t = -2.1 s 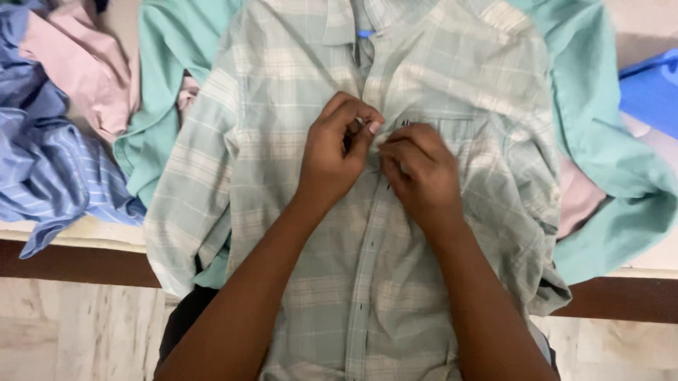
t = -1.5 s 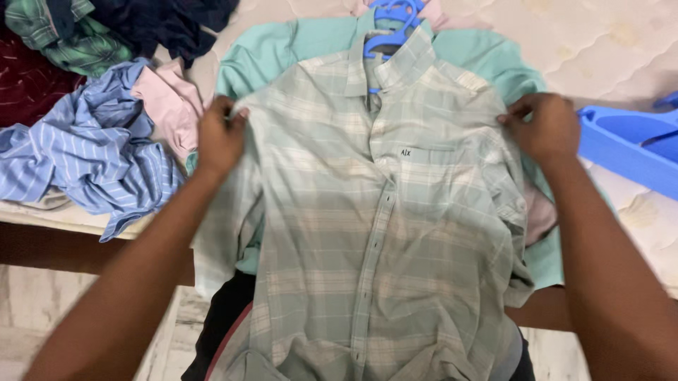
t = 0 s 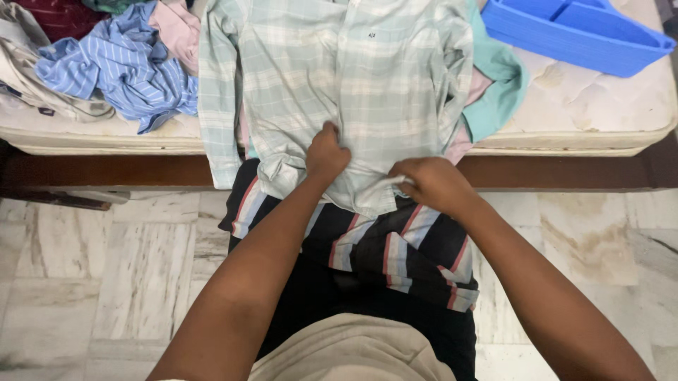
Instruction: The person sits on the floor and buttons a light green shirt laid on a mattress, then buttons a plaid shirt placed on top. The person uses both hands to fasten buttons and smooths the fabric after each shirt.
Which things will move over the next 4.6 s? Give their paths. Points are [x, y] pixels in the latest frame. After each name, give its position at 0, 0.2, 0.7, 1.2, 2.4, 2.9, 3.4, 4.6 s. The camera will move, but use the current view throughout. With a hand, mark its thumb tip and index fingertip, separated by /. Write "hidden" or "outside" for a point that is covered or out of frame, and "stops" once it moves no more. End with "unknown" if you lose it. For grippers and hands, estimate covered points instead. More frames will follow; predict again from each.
light green plaid shirt: [341, 85] [343, 84] [342, 87] [339, 92] [338, 128] [338, 131] [339, 135] [336, 128]
left hand: [344, 147]/[331, 128] [344, 146]/[347, 140] [309, 176]/[316, 146] [249, 192]/[243, 185] [336, 148]/[331, 146] [335, 126]/[338, 111] [338, 125]/[335, 119] [341, 110]/[337, 106]
right hand: [400, 189]/[393, 176] [415, 204]/[406, 195] [421, 198]/[446, 194] [390, 221]/[390, 207] [348, 117]/[353, 108] [352, 120]/[353, 115] [351, 121]/[354, 121] [343, 109]/[344, 108]

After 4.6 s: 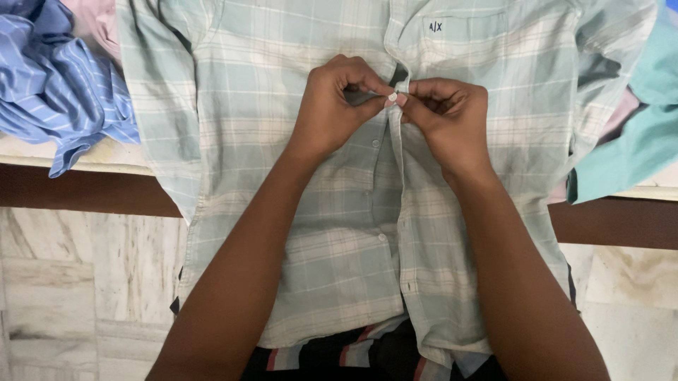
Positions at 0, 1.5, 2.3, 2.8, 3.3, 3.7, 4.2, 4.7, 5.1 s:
light green plaid shirt: [381, 138] [381, 135] [383, 133] [384, 135] [381, 132] [380, 129] [379, 120] [389, 105] [385, 67]
left hand: [395, 101]/[388, 95] [384, 103]/[389, 79] [393, 93]/[395, 87] [388, 84]/[398, 74] [391, 77]/[392, 75] [388, 77]/[383, 73] outside outside outside
right hand: [397, 96]/[400, 93] [392, 96]/[402, 90] [405, 93]/[410, 82] [402, 98]/[404, 88] [398, 90]/[402, 81] [392, 90]/[399, 86] outside outside outside

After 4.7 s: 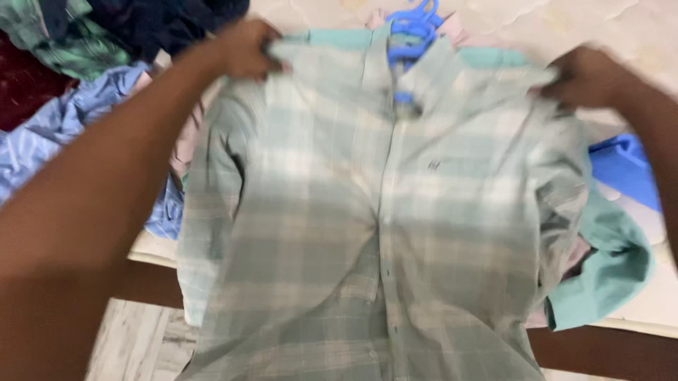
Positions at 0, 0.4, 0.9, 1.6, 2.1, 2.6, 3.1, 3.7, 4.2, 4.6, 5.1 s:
light green plaid shirt: [379, 233] [376, 208] [367, 225] [370, 233] [369, 231] [369, 233] [369, 236] [369, 235] [365, 243] stops
left hand: [287, 69]/[278, 58] [327, 71]/[314, 43] [363, 247]/[368, 232] [369, 249]/[366, 244] [372, 242]/[371, 239] [373, 248]/[373, 242] [374, 249]/[366, 243] [374, 248]/[369, 247] [375, 248]/[370, 245] [370, 245]/[372, 242] [371, 244]/[380, 236]
right hand: [532, 94]/[552, 81] [485, 80]/[505, 59] [373, 249]/[388, 232] [385, 244]/[389, 244] [376, 243]/[381, 241] [379, 247]/[382, 245] [376, 246]/[379, 246] [380, 244]/[380, 239] [373, 249]/[376, 244] [374, 248]/[380, 242] [375, 244]/[381, 240]

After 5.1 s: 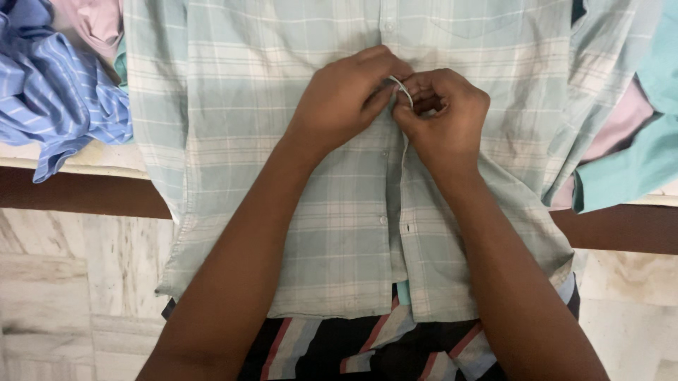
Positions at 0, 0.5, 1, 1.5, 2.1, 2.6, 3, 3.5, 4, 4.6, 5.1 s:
light green plaid shirt: [381, 91] [380, 92] [380, 92] [379, 90] [388, 68] [395, 50] [395, 33] [396, 28] [399, 44] [407, 55] [408, 57]
left hand: [394, 89]/[408, 75] [393, 88]/[395, 83] [395, 78]/[398, 79] [392, 75]/[393, 76] [389, 63]/[394, 65] [385, 130]/[392, 109] [381, 111]/[382, 113] [386, 101]/[378, 94] [395, 114]/[391, 108] [405, 126]/[404, 119] [404, 128]/[404, 124]
right hand: [399, 93]/[407, 87] [403, 93]/[406, 84] [398, 93]/[402, 85] [400, 91]/[400, 84] [408, 85]/[411, 70] [399, 129]/[422, 107] [419, 110]/[425, 103] [420, 104]/[419, 103] [418, 120]/[420, 119] [421, 125]/[419, 119] [423, 123]/[424, 114]

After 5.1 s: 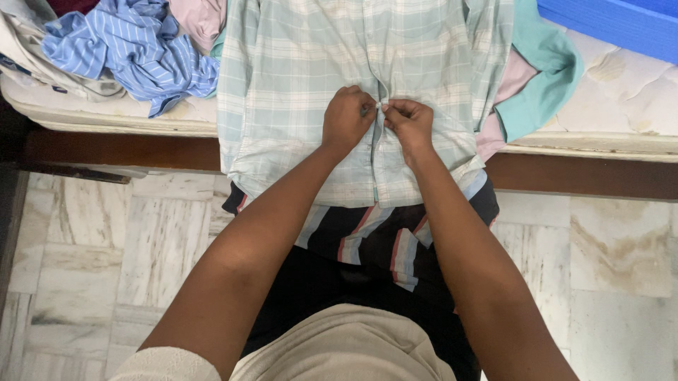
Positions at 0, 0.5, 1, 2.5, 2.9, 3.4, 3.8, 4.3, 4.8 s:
left hand: [372, 110]/[372, 107] [369, 107]/[367, 106] [371, 108]/[373, 105] [377, 101]/[375, 103] [372, 101]/[376, 101] [368, 144]/[366, 136] [361, 154]/[368, 146] [368, 148]/[369, 147] [368, 152]/[365, 149]
right hand: [384, 107]/[384, 105] [377, 105]/[377, 103] [374, 108]/[379, 106] [384, 110]/[385, 105] [383, 113]/[383, 108] [382, 133]/[393, 128] [373, 160]/[388, 144] [372, 160]/[390, 144] [380, 164]/[390, 150]

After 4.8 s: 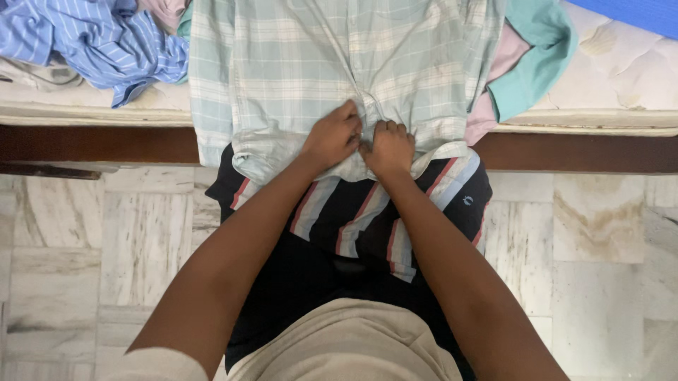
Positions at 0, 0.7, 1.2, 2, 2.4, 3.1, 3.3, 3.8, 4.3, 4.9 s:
light green plaid shirt: [349, 47] [348, 39] [346, 44] [348, 65] [350, 68] [351, 62] [351, 61] [349, 58] [347, 53] [343, 39]
left hand: [356, 136]/[353, 133] [333, 138]/[343, 132] [347, 137]/[340, 126] [357, 144]/[354, 140] [356, 143]/[357, 137] [357, 145]/[354, 142] [359, 146]/[358, 141] [358, 143]/[387, 121] [366, 138]/[368, 130] [361, 119]/[362, 118]
right hand: [368, 148]/[379, 132] [396, 123]/[391, 123] [380, 128]/[378, 128] [362, 137]/[367, 137] [364, 138]/[363, 137] [361, 145]/[363, 139] [361, 144]/[364, 141] [364, 145]/[370, 138] [373, 138]/[377, 131] [372, 133]/[376, 125]

